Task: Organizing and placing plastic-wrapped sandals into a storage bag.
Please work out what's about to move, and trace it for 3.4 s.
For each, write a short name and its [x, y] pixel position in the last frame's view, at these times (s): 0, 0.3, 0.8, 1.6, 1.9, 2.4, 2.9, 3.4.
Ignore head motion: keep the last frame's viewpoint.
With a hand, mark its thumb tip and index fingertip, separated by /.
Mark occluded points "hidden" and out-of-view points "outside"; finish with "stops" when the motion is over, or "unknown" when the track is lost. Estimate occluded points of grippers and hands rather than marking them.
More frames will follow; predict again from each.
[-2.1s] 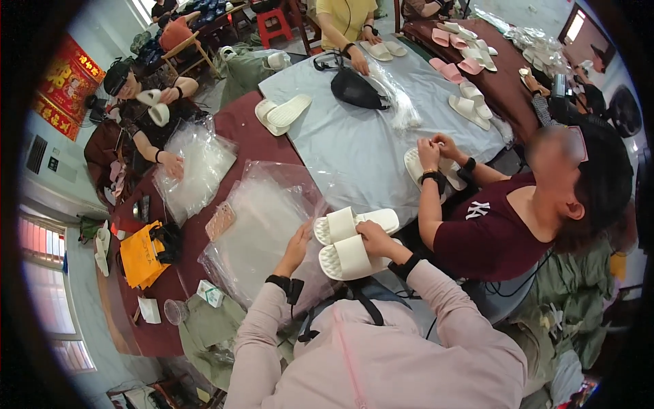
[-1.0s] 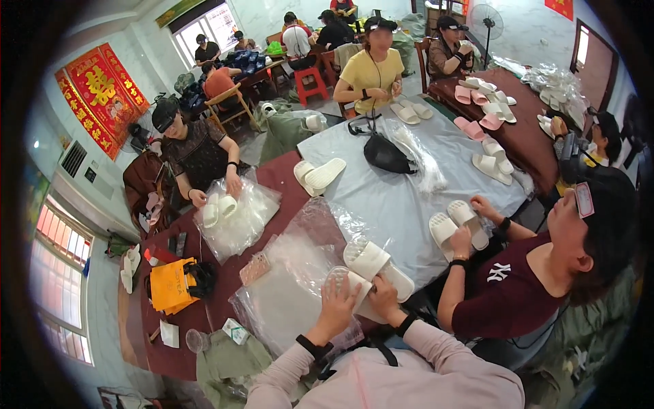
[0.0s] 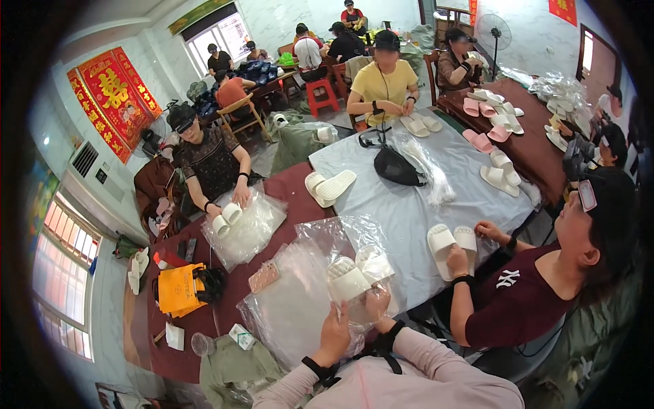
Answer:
pair of white sandals: [360, 274] [361, 275] [332, 285] [330, 295] [330, 294] [332, 316] stops
clear plastic bag: [349, 262] [357, 279] [330, 285] [324, 288] [326, 288] [333, 321] stops
left hand: [345, 323]/[342, 301] [344, 331]/[344, 306] [333, 324]/[336, 303] [311, 323]/[314, 303] [309, 325]/[313, 304] [309, 323]/[311, 305] [310, 321]/[315, 311] [311, 321]/[316, 318]
right hand: [366, 288]/[366, 285] [367, 292]/[366, 289] [339, 300]/[335, 290] [432, 330]/[452, 316] [402, 315]/[410, 295] [234, 272]/[244, 176] [215, 263]/[226, 156] [227, 256]/[239, 158]

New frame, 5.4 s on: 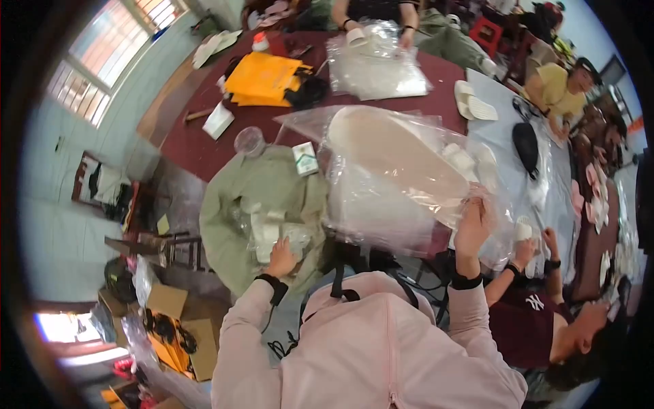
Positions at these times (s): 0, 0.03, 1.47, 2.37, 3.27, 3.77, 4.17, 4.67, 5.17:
pair of white sandals: [399, 164] [381, 168] [267, 243] hidden hidden hidden hidden hidden hidden
clear plastic bag: [396, 166] [382, 170] [265, 242] hidden hidden hidden hidden hidden hidden
pair of white sandals: [470, 166] [470, 166] [470, 166] [470, 166] [458, 175] [457, 173] [457, 172] [416, 185] [414, 190]
left hand: [295, 254]/[287, 238] [291, 259]/[282, 243] [292, 280]/[292, 271] [369, 215]/[370, 201] [365, 225]/[371, 211] [366, 227]/[372, 213] [374, 221]/[384, 206] [375, 224]/[391, 214] [358, 225]/[371, 213]
right hand: [468, 198]/[467, 186] [459, 195]/[456, 183] [294, 249]/[288, 243] [398, 199]/[398, 189] [442, 162]/[452, 165] [454, 168]/[465, 168] [463, 171]/[460, 170] [429, 184]/[426, 182] [407, 195]/[410, 191]

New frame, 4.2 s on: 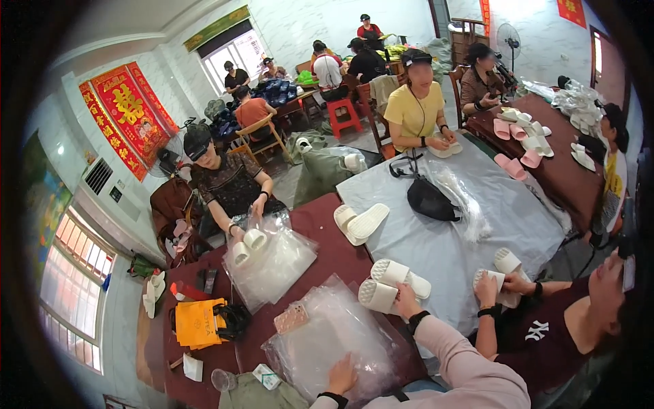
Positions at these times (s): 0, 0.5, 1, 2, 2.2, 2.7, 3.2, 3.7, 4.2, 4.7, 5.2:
pair of white sandals: [392, 287] [361, 336] [369, 330] [355, 339] [360, 348] [360, 348] [359, 334] [357, 328] [368, 362] [378, 379] [387, 380]
left hand: [357, 374]/[356, 359] [360, 375]/[366, 360] [346, 385]/[349, 371] [347, 384]/[349, 370] [346, 384]/[348, 369] [347, 390]/[349, 371] [350, 390]/[351, 372] unknown
right hand: [395, 283]/[394, 282] [370, 328]/[368, 326] [366, 340]/[367, 334] [352, 331]/[354, 311] [308, 350]/[326, 303] [279, 387]/[274, 330] [363, 354]/[364, 346] [361, 350]/[357, 338] [384, 375]/[378, 357] [394, 388]/[385, 372] [400, 388]/[391, 372]

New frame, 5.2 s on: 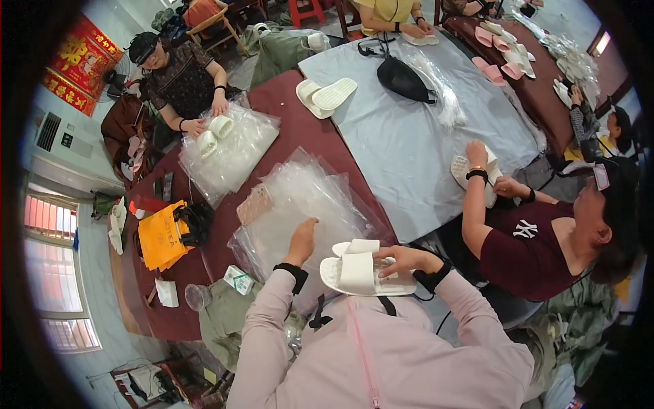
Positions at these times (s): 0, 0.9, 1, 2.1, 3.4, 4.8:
pair of white sandals: [364, 269] [370, 252] [373, 254] [361, 241] [345, 232] [339, 203]
clear plastic bag: [305, 220] [307, 216] [311, 215] [305, 220] [314, 221] [337, 198]
left hand: [312, 231]/[315, 224] [314, 192]/[312, 193] [314, 192]/[312, 193] [329, 237]/[328, 223] [349, 249]/[353, 228] [344, 267]/[348, 247]
right hand: [380, 278]/[368, 259] [376, 276]/[371, 265] [376, 277]/[370, 266] [357, 264]/[352, 250] [339, 259]/[329, 241] [332, 239]/[328, 226]

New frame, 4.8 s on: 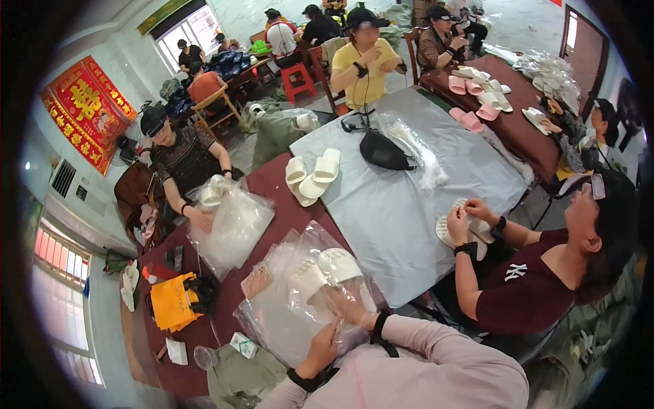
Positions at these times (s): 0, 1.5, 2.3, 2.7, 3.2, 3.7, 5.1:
pair of white sandals: [329, 278] outside outside [296, 401] [289, 396] [293, 401] hidden
clear plastic bag: [327, 274] outside outside [297, 402] [290, 394] [289, 402] hidden
left hand: [332, 334]/[334, 317] outside outside outside/[278, 407] [331, 395]/[317, 388] [342, 405]/[343, 399] [318, 334]/[309, 319]
right hand: [325, 311]/[320, 299] outside/[288, 406] outside/[285, 405] [318, 388]/[308, 384] [307, 389]/[295, 387] [320, 400]/[317, 399] [346, 325]/[339, 311]

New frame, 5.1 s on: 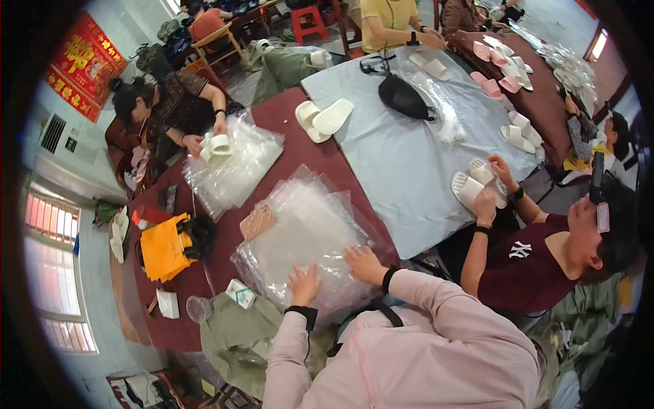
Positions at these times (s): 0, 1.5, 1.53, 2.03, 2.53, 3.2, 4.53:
pair of white sandals: [477, 186] [387, 191] [386, 191] [384, 189] [353, 278] [376, 295] [390, 281]
left hand: [321, 280]/[313, 263] [330, 292]/[332, 275] [331, 293]/[333, 275] [333, 303]/[330, 282] [316, 282]/[320, 275] [320, 249]/[323, 246] [315, 227]/[318, 227]
right hand: [352, 272]/[346, 256] [374, 214]/[378, 197] [373, 214]/[377, 197] [375, 199]/[382, 195] [363, 278]/[350, 270] [386, 300]/[376, 294] [413, 293]/[396, 281]

